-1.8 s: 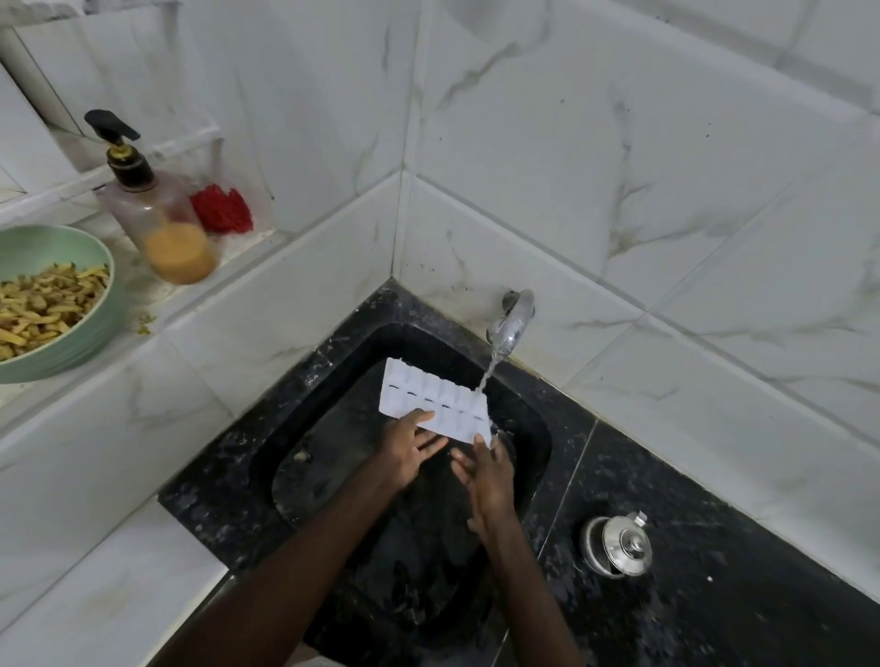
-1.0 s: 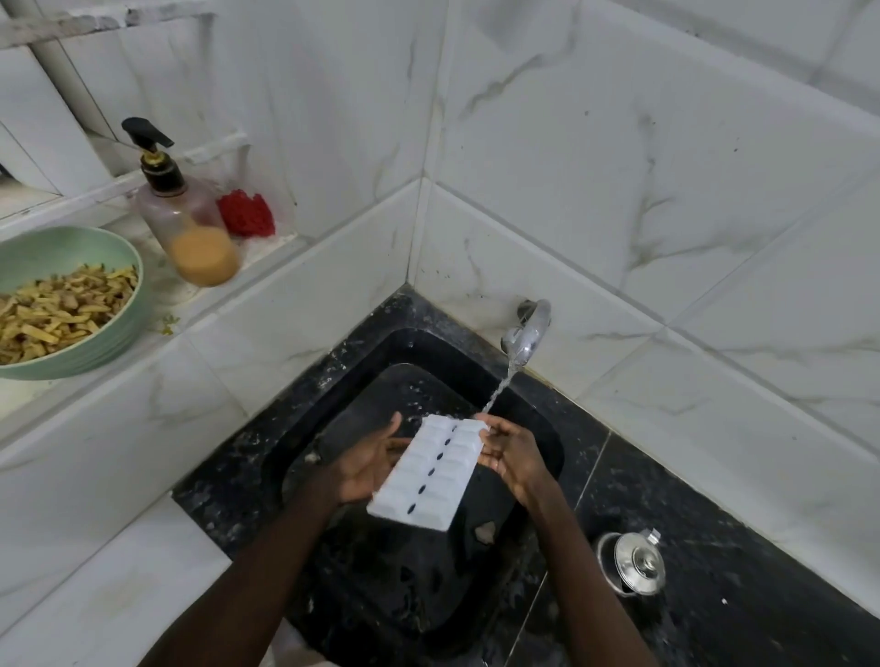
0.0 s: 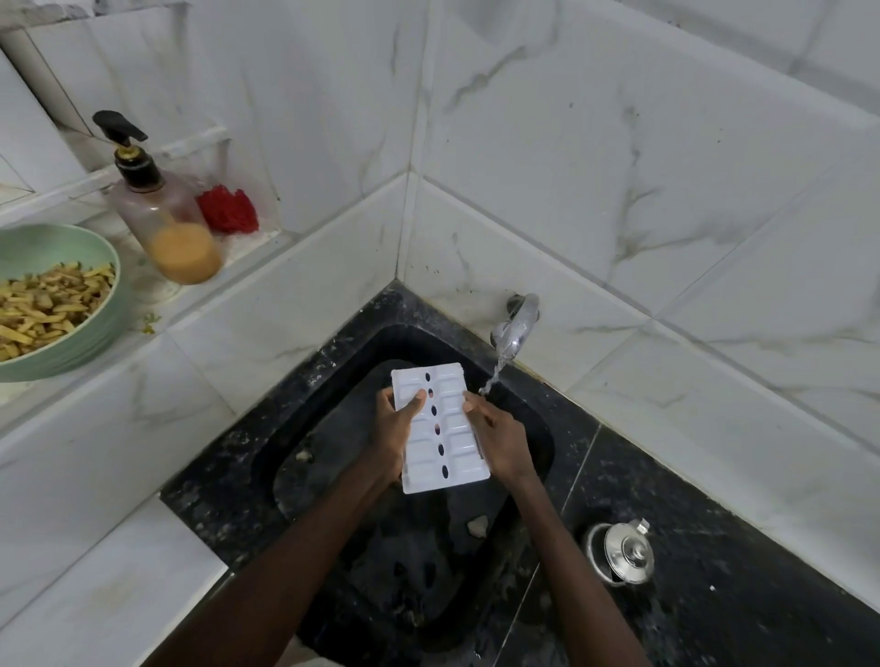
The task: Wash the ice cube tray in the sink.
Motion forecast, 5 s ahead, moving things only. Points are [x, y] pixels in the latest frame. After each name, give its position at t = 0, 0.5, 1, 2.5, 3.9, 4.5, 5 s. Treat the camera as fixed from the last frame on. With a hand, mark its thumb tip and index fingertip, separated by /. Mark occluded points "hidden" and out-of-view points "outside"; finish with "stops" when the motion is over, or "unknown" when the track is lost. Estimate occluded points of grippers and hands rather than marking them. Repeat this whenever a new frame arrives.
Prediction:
white ice cube tray: [439, 428] [440, 427] [427, 409] [437, 418] [468, 442] [464, 452] [455, 456]
left hand: [427, 397]/[410, 396] [424, 396]/[408, 397] [408, 387]/[395, 394] [429, 392]/[407, 390] [455, 407]/[457, 396] stops
right hand: [469, 401]/[465, 393] [471, 397]/[461, 394] [486, 418]/[481, 406] [467, 457]/[466, 419] [475, 423]/[488, 387] [478, 407]/[482, 381] [476, 407]/[480, 398]

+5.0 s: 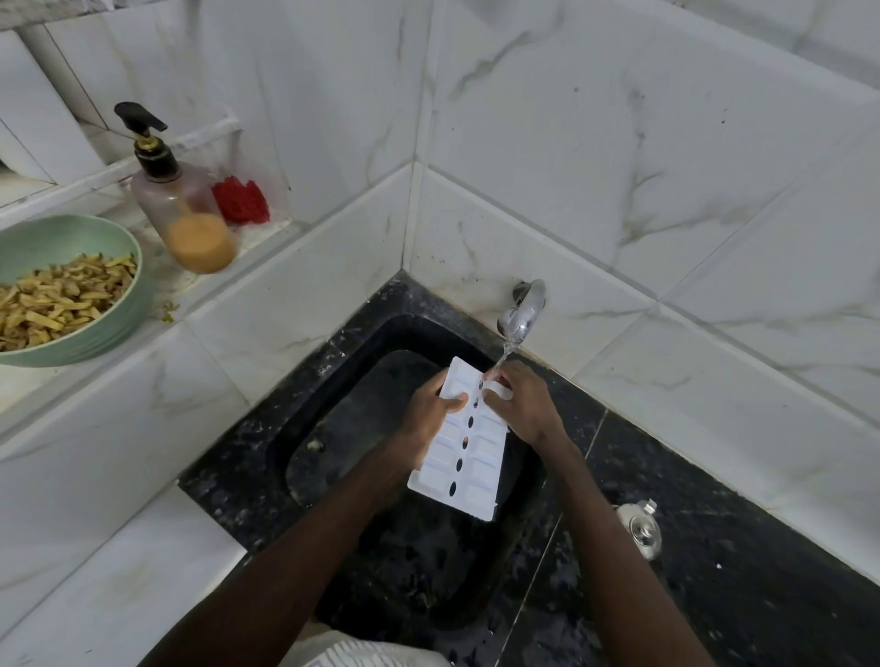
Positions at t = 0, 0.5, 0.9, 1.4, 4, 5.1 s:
white ice cube tray: [465, 440] [473, 449] [472, 450] [454, 426] [395, 453] [445, 477]
left hand: [464, 398]/[469, 379] [472, 408]/[479, 391] [472, 406]/[478, 389] [438, 392]/[428, 379] [402, 427]/[381, 427] [441, 439]/[444, 452]
right hand: [484, 392]/[488, 384] [491, 387]/[479, 376] [492, 398]/[464, 371] [469, 413]/[469, 409] [506, 323]/[498, 332] [453, 505]/[456, 501]

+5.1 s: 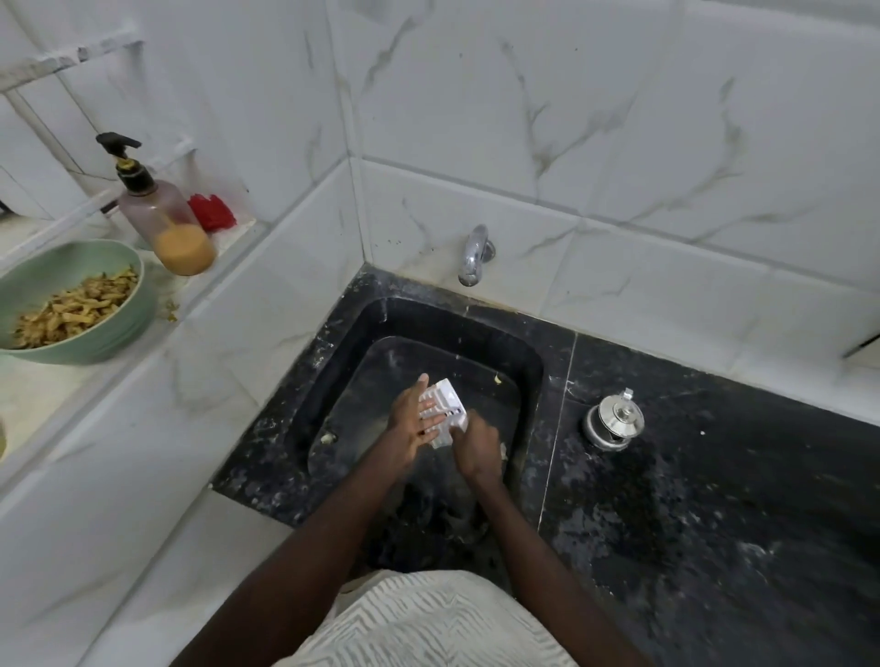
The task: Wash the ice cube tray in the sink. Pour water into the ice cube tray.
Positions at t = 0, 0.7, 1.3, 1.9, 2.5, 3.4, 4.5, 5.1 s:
white ice cube tray: [443, 410] [435, 410] [449, 427] [458, 434] [534, 465] [604, 503] [602, 494] [597, 492]
left hand: [429, 377]/[437, 392] [378, 403]/[404, 428] [383, 412]/[403, 428] [403, 419]/[409, 423] [477, 442]/[484, 435] [542, 499]/[540, 476] [539, 513]/[531, 483] [565, 542]/[522, 489]
right hand: [456, 429]/[458, 428] [454, 427]/[458, 427] [477, 449]/[499, 420] [496, 459]/[508, 444] [600, 490]/[595, 480] [659, 541]/[660, 524] [662, 530]/[659, 510] [667, 536]/[662, 521]

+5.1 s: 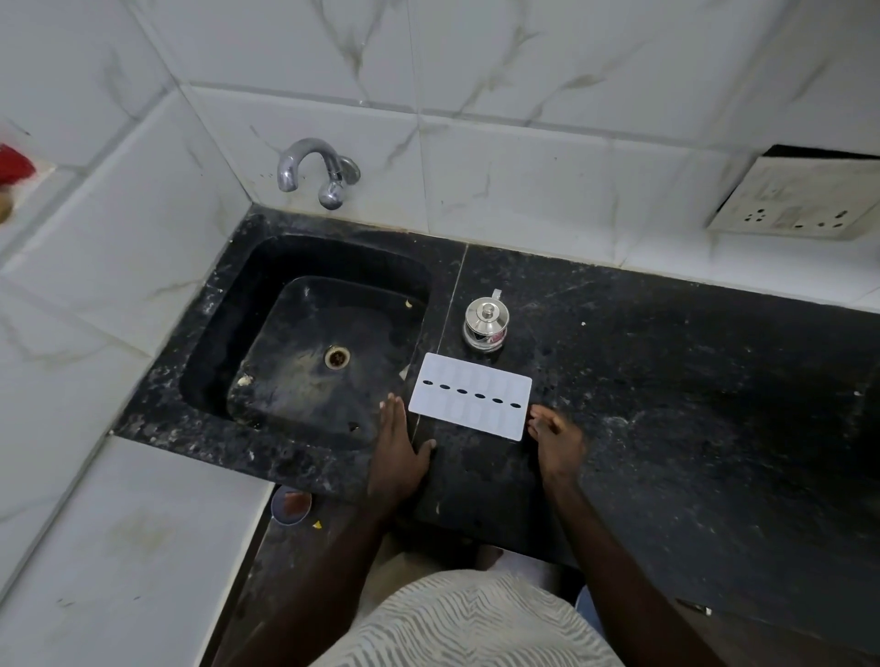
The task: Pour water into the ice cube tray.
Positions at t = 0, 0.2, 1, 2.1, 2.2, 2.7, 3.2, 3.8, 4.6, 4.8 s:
small lidded steel jug: [485, 323] [485, 323] [485, 323] [485, 322] [485, 323] [486, 326] [513, 334] [539, 337] [533, 340] [532, 340]
left hand: [433, 440]/[395, 399] [449, 457]/[399, 412] [441, 498]/[411, 415] [442, 510]/[408, 421] [443, 500]/[407, 421] [442, 497]/[408, 422] [440, 493]/[409, 423] [440, 503]/[409, 421] [443, 515]/[408, 420] [440, 515]/[409, 421]
right hand: [537, 425]/[535, 413] [535, 425]/[535, 410] [534, 418]/[537, 398] [501, 292]/[499, 311] [497, 291]/[498, 310] [491, 305]/[493, 308] [522, 313]/[522, 317] [548, 315]/[548, 324] [536, 321]/[540, 323] [536, 325]/[539, 322]

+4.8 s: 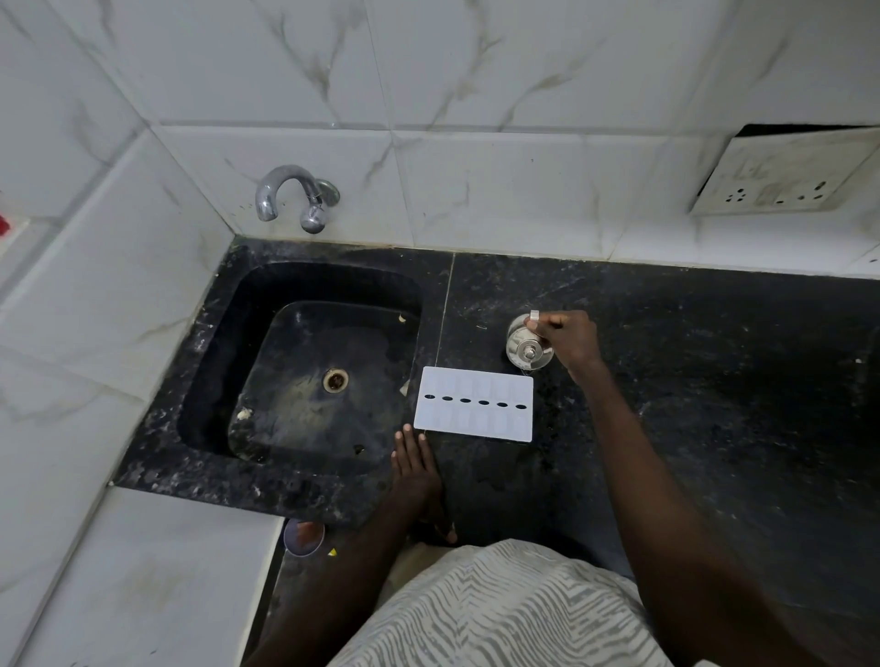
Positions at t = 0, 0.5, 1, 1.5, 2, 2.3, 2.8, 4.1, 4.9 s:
small lidded steel jug: [529, 342] [529, 344] [532, 344] [531, 344] [531, 344] [521, 343] [508, 344] [510, 340] [488, 343]
right hand: [531, 327]/[535, 325] [532, 331]/[537, 324] [532, 334]/[536, 325] [531, 336]/[537, 326] [532, 334]/[537, 325] [524, 329]/[529, 321] [508, 334]/[513, 325] [510, 336]/[514, 323] [490, 332]/[494, 328]

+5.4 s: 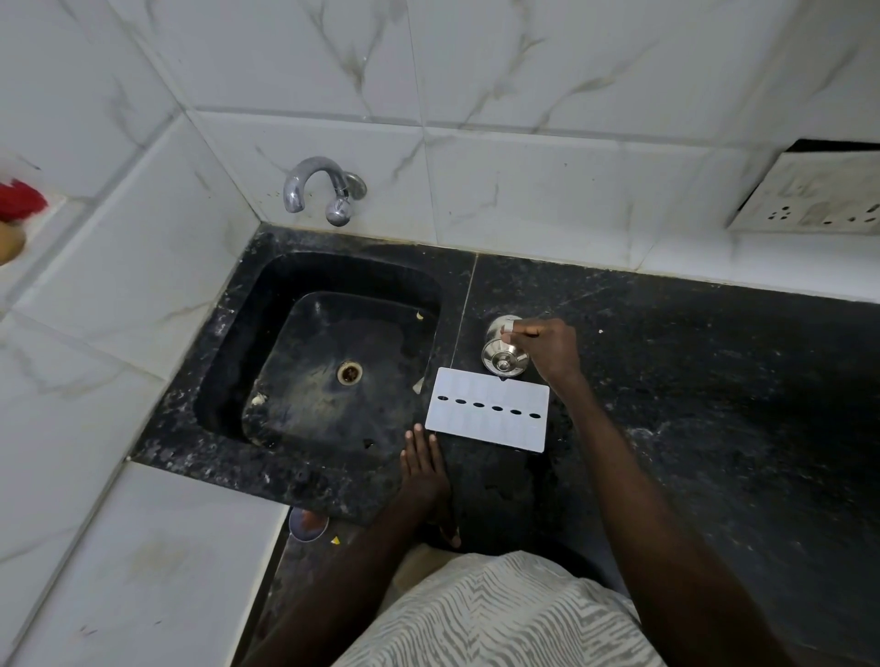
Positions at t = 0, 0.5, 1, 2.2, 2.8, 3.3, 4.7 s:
small lidded steel jug: [506, 347] [505, 345] [504, 348] [482, 342] [469, 348] [465, 349] [443, 341]
right hand: [507, 340]/[512, 329] [509, 342]/[511, 330] [507, 337]/[510, 330] [481, 338]/[485, 326] [469, 340]/[473, 329] [465, 344]/[467, 333] [444, 337]/[444, 327]

